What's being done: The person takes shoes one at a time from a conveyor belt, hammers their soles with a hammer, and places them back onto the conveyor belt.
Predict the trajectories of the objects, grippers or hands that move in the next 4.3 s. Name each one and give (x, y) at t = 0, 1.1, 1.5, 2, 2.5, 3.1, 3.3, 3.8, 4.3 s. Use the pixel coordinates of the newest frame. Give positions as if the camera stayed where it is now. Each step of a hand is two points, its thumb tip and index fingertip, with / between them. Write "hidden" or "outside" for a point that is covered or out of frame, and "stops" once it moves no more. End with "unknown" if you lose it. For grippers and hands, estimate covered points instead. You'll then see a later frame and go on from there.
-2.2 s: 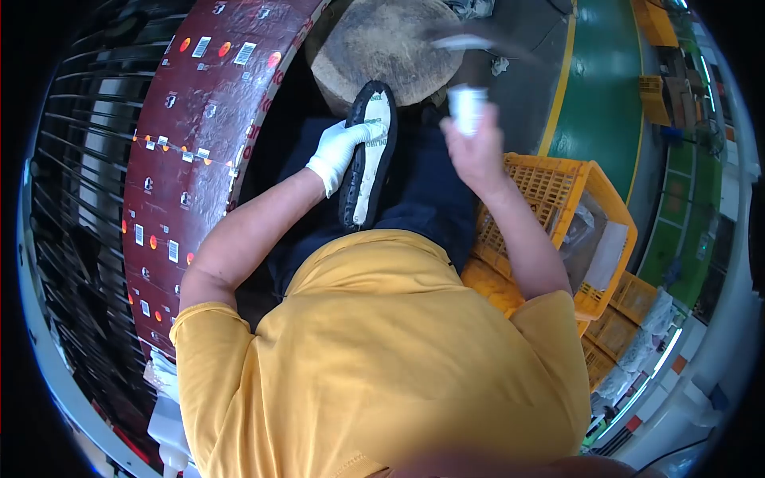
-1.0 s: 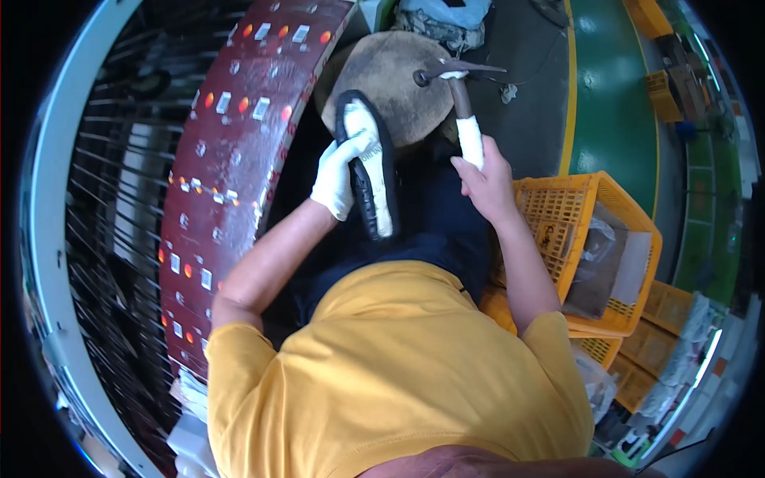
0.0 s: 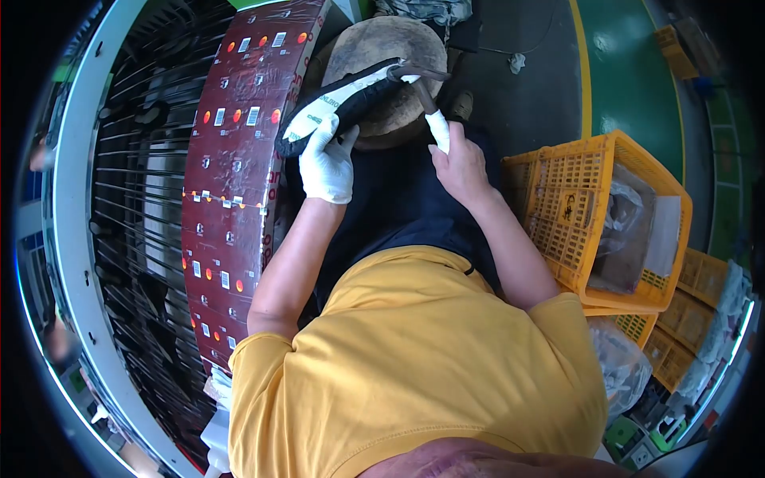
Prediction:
hammer with white-taped handle: (433, 112) outside (468, 21) (421, 43) (464, 13) (431, 46) (431, 33) (433, 42) (425, 72)
black shoe with white underside: (341, 105) (349, 117) (352, 118) (354, 117) (352, 117) (344, 112) stops
left hand: (329, 124)/(316, 108) (345, 148)/(366, 137) (346, 148)/(367, 138) (357, 157)/(365, 139) (358, 156)/(357, 139) (347, 146)/(349, 134) stops
right hand: (433, 146)/(447, 131) (450, 44)/(470, 37) (431, 76)/(450, 65) (425, 83)/(435, 53) (428, 66)/(446, 47) (422, 91)/(435, 72) (420, 82)/(436, 65) (421, 93)/(437, 81) (419, 121)/(437, 109)

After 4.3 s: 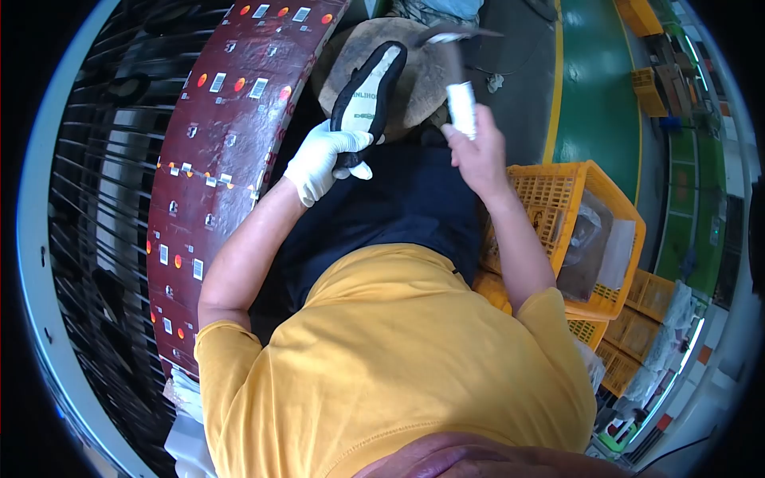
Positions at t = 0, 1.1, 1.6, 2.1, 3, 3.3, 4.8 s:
hammer with white-taped handle: (458, 85) (416, 98) (420, 102) (415, 103) (457, 115) (454, 118) (508, 90)
black shoe with white underside: (365, 102) (85, 212) (101, 212) stops
black shoe with white underside: (123, 90) (123, 90) (123, 90) (137, 98) (380, 109) (357, 73) (379, 172)
left hand: (366, 138)/(369, 130) (97, 209)/(99, 196) (128, 127)/(144, 125) (134, 99)/(138, 88) (368, 149)/(369, 144) (321, 82)/(313, 71) (389, 148)/(392, 160)
right hand: (444, 129)/(458, 120) (413, 133)/(425, 125) (417, 133)/(427, 124) (413, 135)/(429, 126) (446, 146)/(454, 145) (437, 149)/(447, 148) (470, 119)/(483, 114)

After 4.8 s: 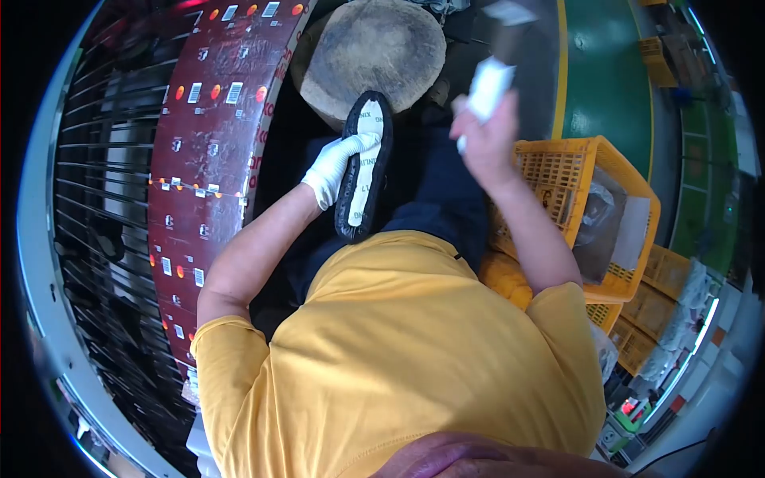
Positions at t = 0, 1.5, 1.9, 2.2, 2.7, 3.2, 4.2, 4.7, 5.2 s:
hammer with white-taped handle: (497, 65) (420, 98) (457, 55) (427, 50) (429, 79) (416, 56) (618, 56) (437, 89) (419, 106)
black shoe with white underside: (363, 165) (356, 164) (356, 159) (355, 158) (354, 159) (353, 160) (353, 159) (339, 116) (325, 92)
left hand: (373, 137)/(379, 149) (365, 138)/(370, 145) (363, 136)/(368, 140) (364, 134)/(368, 141) (361, 133)/(366, 138) (361, 132)/(364, 136) (363, 132)/(364, 135) (325, 86)/(334, 82) (316, 87)/(302, 75)
right hand: (456, 101)/(472, 93) (429, 131)/(441, 113) (427, 114)/(438, 98) (413, 102)/(427, 88) (424, 127)/(435, 114) (424, 100)/(430, 83) (529, 50)/(554, 41) (443, 128)/(458, 117) (422, 147)/(437, 134)

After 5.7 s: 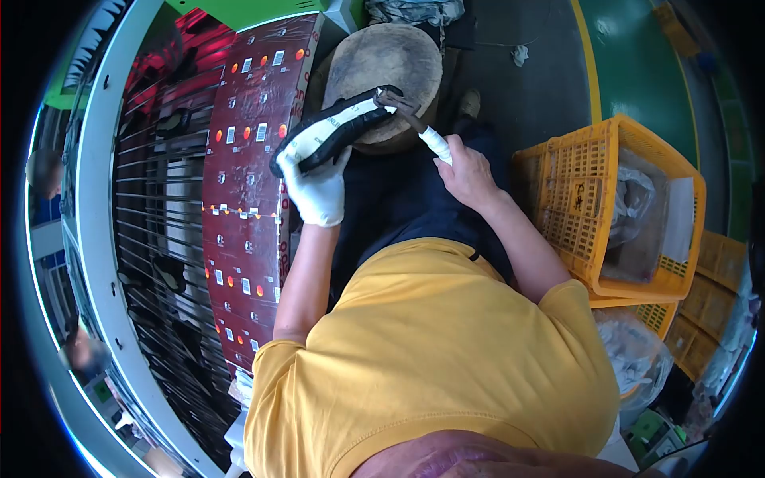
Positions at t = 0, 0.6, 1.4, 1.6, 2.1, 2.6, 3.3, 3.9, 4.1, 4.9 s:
hammer with white-taped handle: (426, 131) (424, 66) (405, 63) (421, 71) (433, 66) (425, 71) (410, 98) stops
black shoe with white underside: (337, 129) (351, 138) (341, 129) (340, 129) (347, 127) (348, 127) (340, 122) (306, 140) (262, 190) (155, 238)
left hand: (280, 156)/(304, 129) (341, 179)/(351, 165) (348, 168)/(351, 159) (347, 167)/(351, 158) (349, 160)/(359, 149) (352, 156)/(359, 146) (351, 150)/(357, 141) (330, 155)/(343, 152) (283, 204)/(302, 194) (167, 237)/(175, 231)
right hand: (437, 161)/(446, 144) (434, 108)/(449, 87) (422, 100)/(431, 79) (427, 105)/(437, 89) (428, 111)/(442, 93) (427, 115)/(440, 100) (425, 134)/(435, 119) (418, 127)/(428, 113) (417, 130)/(428, 118) (418, 129)/(431, 119)

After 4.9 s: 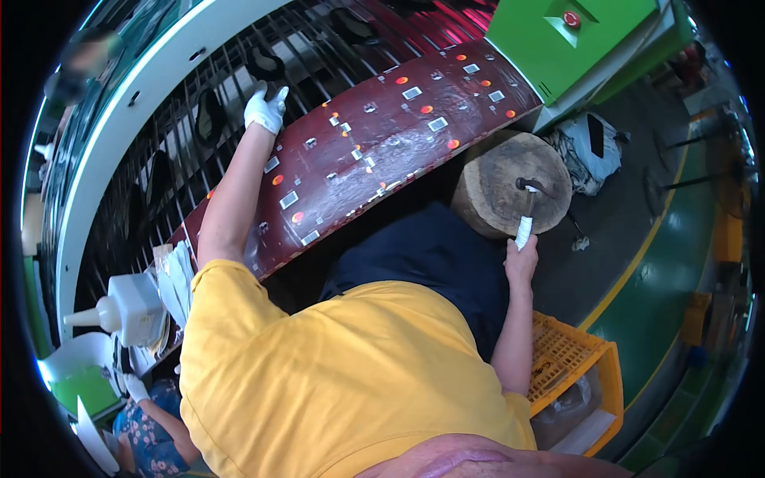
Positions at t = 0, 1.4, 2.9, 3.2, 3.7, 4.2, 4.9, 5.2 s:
hammer with white-taped handle: (527, 216) (529, 219) (638, 196) (644, 197) (630, 193) (614, 222) (554, 233) (621, 228)
black shoe with white underside: (354, 25) (416, 67) (551, 165) (554, 164) (557, 165) (553, 152) (463, 241) (466, 243)
left hand: (262, 81)/(270, 85) (411, 104)/(416, 98) (572, 169)/(579, 149) (574, 167)/(579, 148) (579, 171)/(581, 152) (560, 174)/(559, 140) (481, 234)/(480, 237) (482, 234)/(483, 241)
right hand: (510, 240)/(522, 242) (509, 239)/(519, 242) (601, 222)/(611, 227) (618, 222)/(632, 224) (612, 228)/(628, 223) (584, 235)/(590, 242) (535, 253)/(540, 249) (585, 230)/(595, 237)

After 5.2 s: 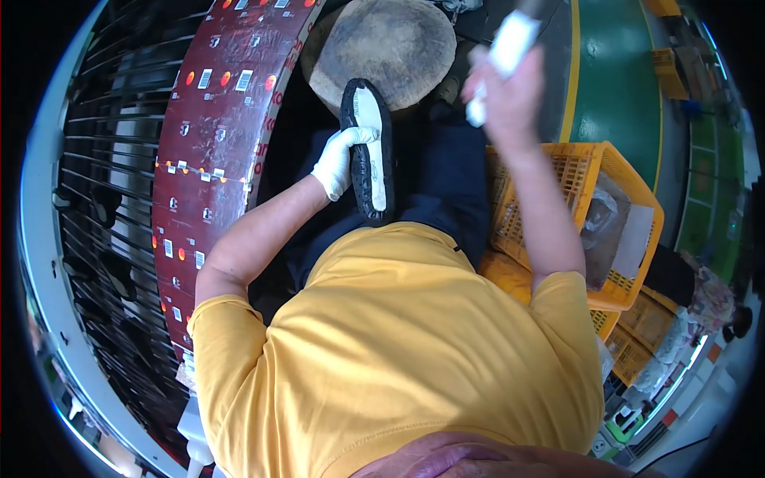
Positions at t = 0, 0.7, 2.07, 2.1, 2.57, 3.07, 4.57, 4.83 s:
hammer with white-taped handle: (521, 20) (473, 16) (443, 32) (465, 10) outside outside (464, 80) (467, 58)
black shoe with white underside: (368, 152) (371, 152) (373, 151) (373, 151) (374, 151) (375, 151) (362, 120) (341, 64)
left hand: (370, 135)/(383, 136) (374, 136)/(385, 133) (375, 136)/(387, 137) (376, 136)/(388, 136) (375, 134)/(387, 138) (375, 135)/(386, 138) (362, 99)/(369, 94) (349, 71)/(330, 48)
right hand: (473, 52)/(494, 50) (454, 47)/(465, 25) (446, 84)/(457, 63) (459, 65)/(471, 45) (489, 26)/(505, 9) (480, 32)/(495, 13) (465, 119)/(477, 111) (459, 105)/(474, 86)

